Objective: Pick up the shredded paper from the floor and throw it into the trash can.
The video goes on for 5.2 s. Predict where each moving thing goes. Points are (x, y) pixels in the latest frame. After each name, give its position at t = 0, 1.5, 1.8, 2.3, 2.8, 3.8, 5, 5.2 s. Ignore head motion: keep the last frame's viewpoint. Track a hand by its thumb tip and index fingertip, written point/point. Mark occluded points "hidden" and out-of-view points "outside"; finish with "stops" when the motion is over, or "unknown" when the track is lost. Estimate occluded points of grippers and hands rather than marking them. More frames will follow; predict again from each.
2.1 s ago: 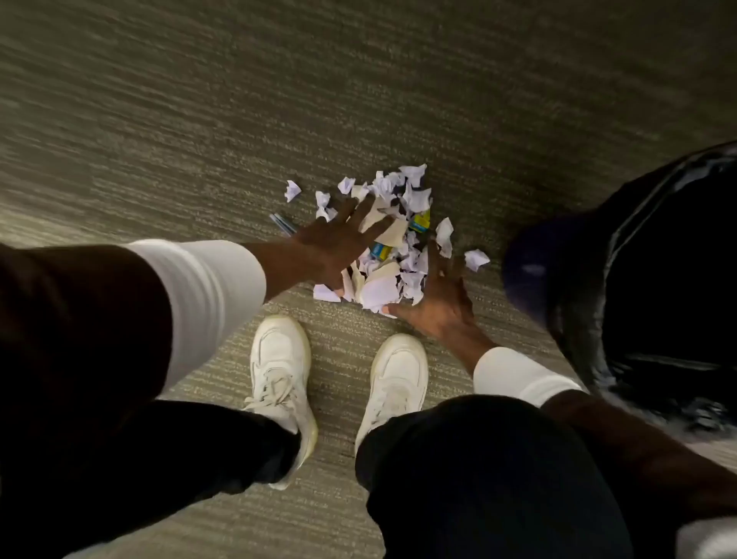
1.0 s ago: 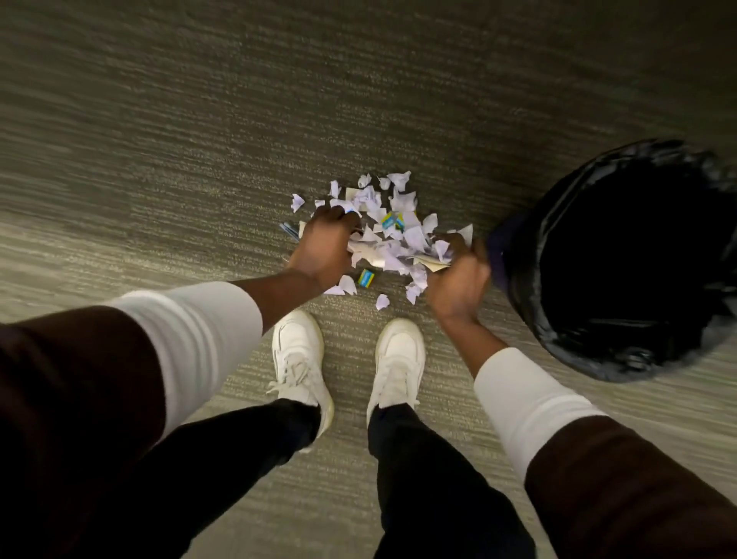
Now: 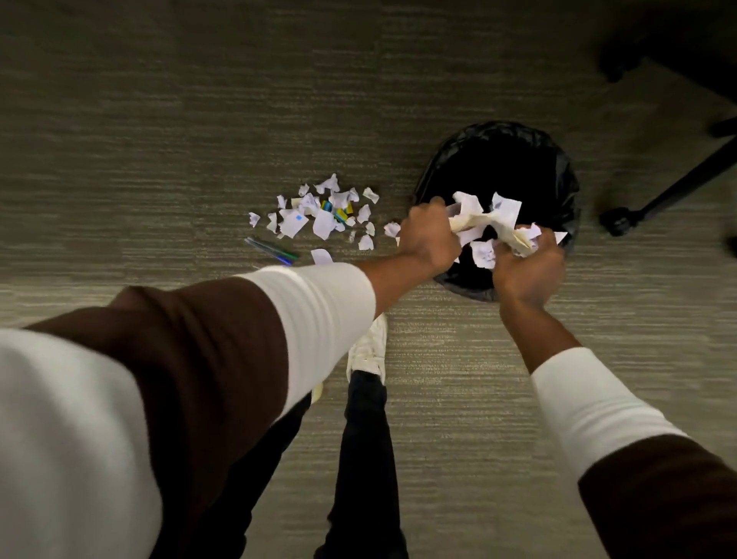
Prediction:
shredded paper scraps: (489, 225) (302, 218) (307, 212) (311, 214) (320, 230) (454, 248) (321, 243) (321, 243)
left hand: (454, 234)/(441, 214) (287, 249)/(281, 246) (300, 239)/(268, 205) (287, 229)/(287, 208) (283, 236)/(292, 232) (392, 258)/(405, 251) (362, 289)/(357, 284) (320, 297)/(316, 279)
right hand: (490, 239)/(522, 226) (320, 253)/(353, 209) (312, 231)/(338, 181) (320, 230)/(320, 197) (338, 227)/(334, 220) (471, 260)/(469, 239) (394, 267)/(395, 253) (342, 291)/(362, 257)

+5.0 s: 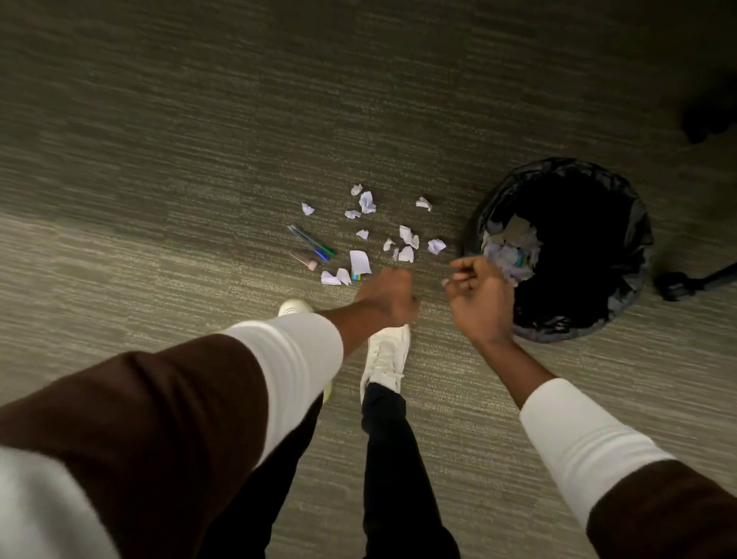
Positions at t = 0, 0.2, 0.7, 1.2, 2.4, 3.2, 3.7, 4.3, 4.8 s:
shredded paper scraps: (374, 242) (374, 242) (376, 260) (372, 269) (438, 280) (377, 226) (377, 226) (398, 279) (423, 262)
left hand: (409, 299)/(403, 294) (359, 299)/(357, 280) (339, 280)/(364, 254) (334, 279)/(346, 270) (413, 277)/(414, 271) (534, 283)/(526, 280) (381, 325)/(372, 314) (343, 308)/(366, 288) (346, 295)/(359, 283)
right hand: (448, 283)/(453, 269) (384, 297)/(411, 267) (372, 273)/(399, 226) (368, 296)/(376, 251) (443, 296)/(446, 284) (555, 283)/(560, 281) (424, 305)/(421, 305) (394, 295)/(396, 277) (416, 268)/(414, 251)

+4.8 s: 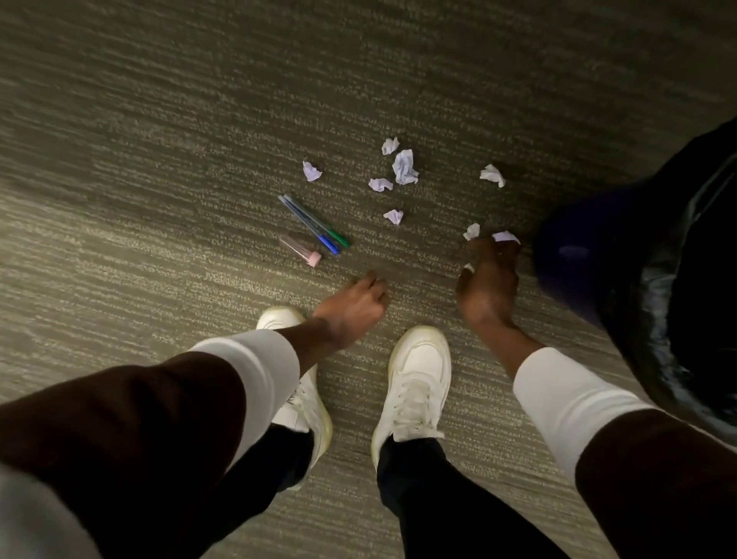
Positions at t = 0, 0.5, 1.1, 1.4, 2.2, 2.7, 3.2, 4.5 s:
shredded paper scraps: (474, 263) (476, 236) (469, 277) (505, 293) (396, 173) (396, 173) (396, 173) (477, 183)
left hand: (363, 307)/(383, 290) (375, 292)/(393, 278) (376, 290)/(399, 278) (503, 292)/(512, 266) outside (459, 287)/(442, 296) (317, 206)/(309, 184) (335, 222)/(350, 208)
right hand: (473, 274)/(471, 248) (453, 230)/(482, 228) (474, 287)/(471, 274) (558, 326)/(561, 298) outside (562, 317)/(566, 295) (396, 254)/(399, 160) (476, 185)/(479, 180)

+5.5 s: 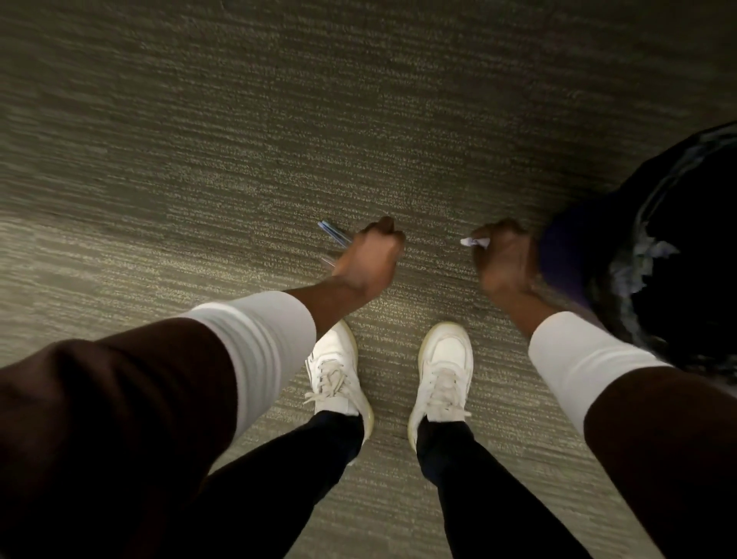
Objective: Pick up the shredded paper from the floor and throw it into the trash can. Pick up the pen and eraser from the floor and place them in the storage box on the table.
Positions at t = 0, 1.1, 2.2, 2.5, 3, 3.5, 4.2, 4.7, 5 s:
shredded paper scraps: (474, 242) (691, 296) (629, 257) stops
blue and green pens: (335, 234) (335, 234) (335, 234) (335, 234) (344, 246) (359, 250) (392, 238) (516, 261) hidden
pink-capped eraser tube: (327, 260) (327, 260) (327, 260) (327, 260) (344, 273) (340, 287) (330, 276) (262, 229) hidden
left hand: (380, 257)/(395, 254) (713, 330)/(709, 297) (382, 310)/(379, 308) (335, 299)/(334, 288) (330, 269)/(336, 254) (323, 286)/(326, 271) (324, 287)/(321, 264) (284, 249)/(257, 254) unknown
right hand: (474, 245)/(470, 243) outside (447, 299)/(428, 305) (379, 269)/(374, 265) (357, 241)/(335, 235) (366, 234)/(347, 231) (394, 249)/(395, 245) (487, 296)/(506, 290) unknown

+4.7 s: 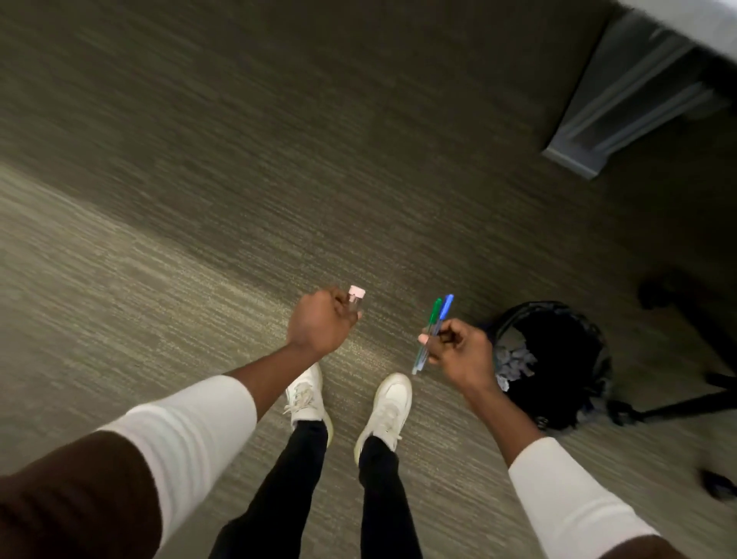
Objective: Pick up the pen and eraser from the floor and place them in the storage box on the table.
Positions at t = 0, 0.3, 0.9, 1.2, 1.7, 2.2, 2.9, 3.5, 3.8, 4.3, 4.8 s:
blue and green pens: (433, 332) (476, 328) (685, 355) outside outside hidden outside outside stops
pink-capped eraser tube: (355, 300) (382, 296) (526, 268) (662, 226) outside outside outside outside outside outside outside
left hand: (360, 308)/(348, 307) (394, 310)/(376, 308) (555, 314)/(522, 296) (703, 291)/(677, 267) outside outside outside outside outside outside outside
right hand: (422, 343)/(428, 341) (462, 336)/(473, 337) (650, 361)/(667, 360) outside outside unknown

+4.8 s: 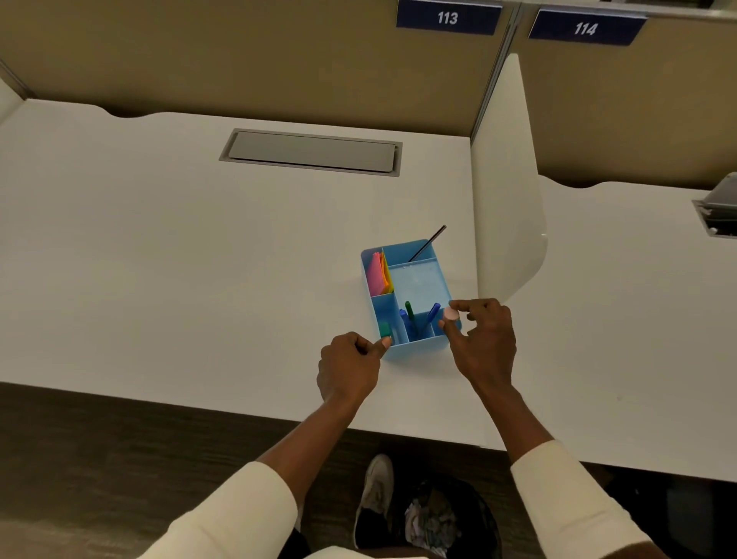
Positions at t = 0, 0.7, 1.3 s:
right hand: (443, 317)/(455, 306) (426, 310)/(436, 303) (416, 327)/(423, 312)

